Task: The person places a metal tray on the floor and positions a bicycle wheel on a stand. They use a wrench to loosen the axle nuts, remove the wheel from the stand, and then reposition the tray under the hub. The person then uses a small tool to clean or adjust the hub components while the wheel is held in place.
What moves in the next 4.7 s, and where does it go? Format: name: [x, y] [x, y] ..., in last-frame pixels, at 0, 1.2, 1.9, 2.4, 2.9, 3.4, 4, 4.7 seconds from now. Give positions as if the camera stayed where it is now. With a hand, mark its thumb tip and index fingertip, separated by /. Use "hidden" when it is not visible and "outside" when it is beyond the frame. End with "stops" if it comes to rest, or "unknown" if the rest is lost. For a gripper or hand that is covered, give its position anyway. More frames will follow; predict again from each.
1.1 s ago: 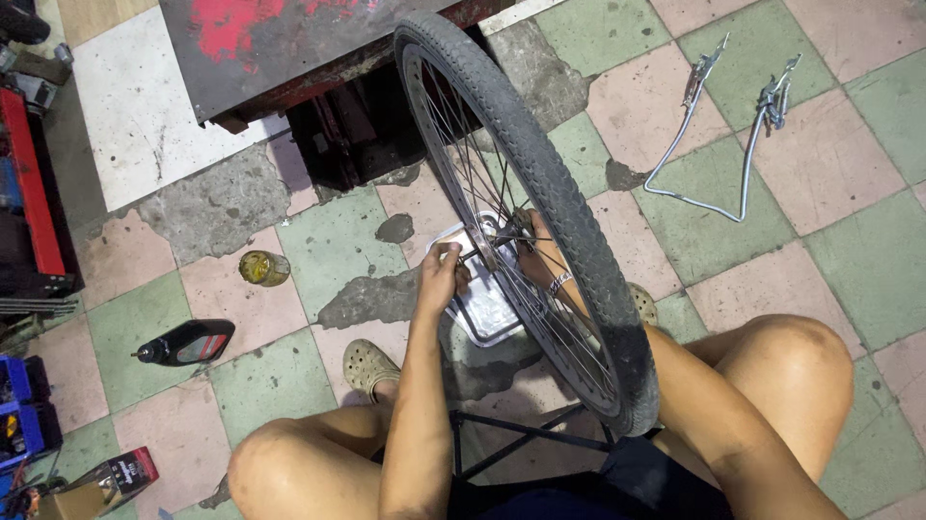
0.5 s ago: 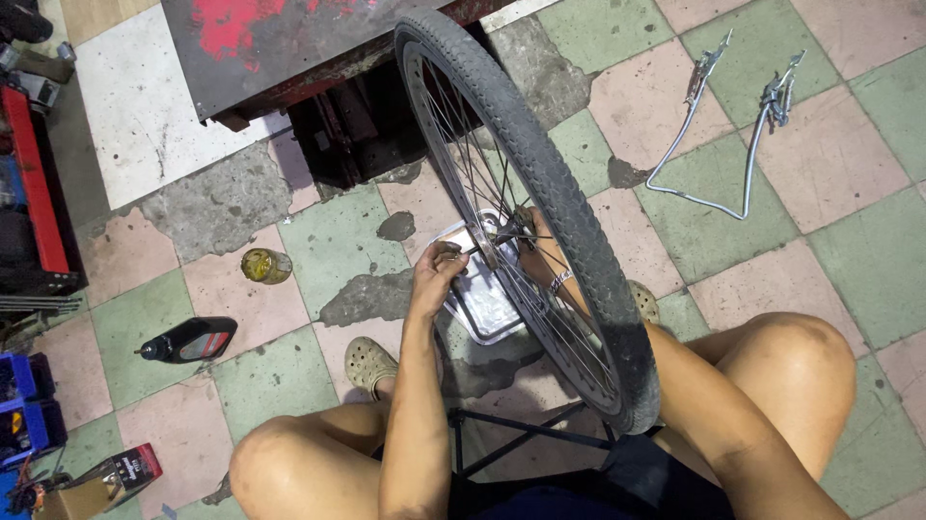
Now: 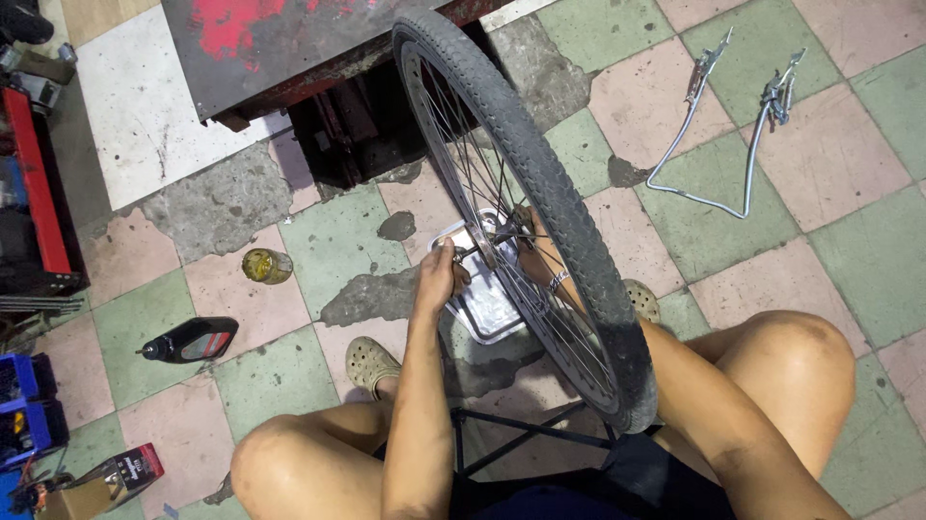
right hand: [512, 232]/[524, 183] [510, 232]/[527, 182] [518, 232]/[513, 200] [515, 234]/[515, 193] [515, 235]/[520, 193] [514, 232]/[520, 188] [513, 228]/[521, 187] [516, 233]/[517, 199]

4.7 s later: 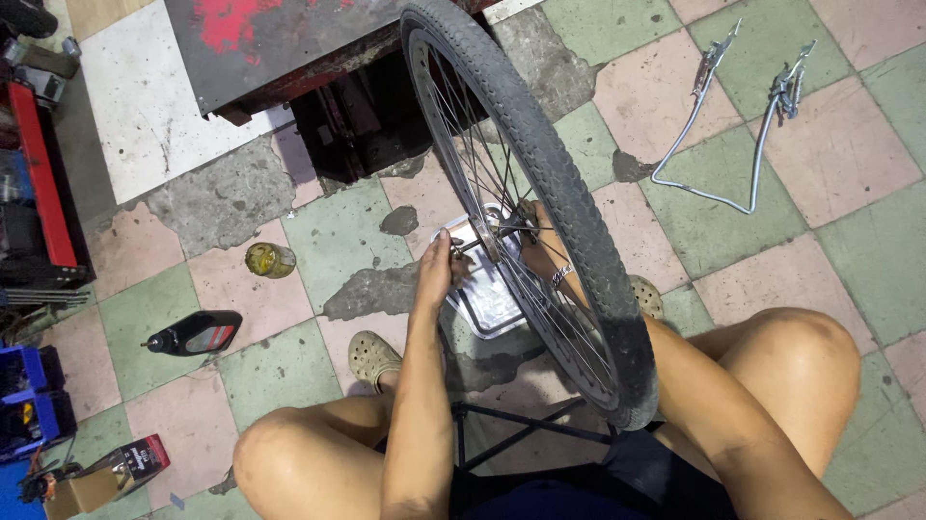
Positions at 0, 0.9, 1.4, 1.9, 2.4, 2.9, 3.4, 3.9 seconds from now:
left hand: [452, 233]/[455, 237] [453, 234]/[458, 238] [462, 239]/[457, 232] [462, 244]/[454, 233] [458, 238]/[455, 236] [473, 259]/[466, 255] [462, 245]/[463, 245] [429, 264]/[434, 258]
right hand: [521, 227]/[522, 192] [519, 225]/[519, 185] [518, 225]/[525, 181] [519, 224]/[519, 187] [514, 220]/[529, 172] [528, 233]/[527, 204] [527, 233]/[528, 204] [545, 197]/[544, 169]

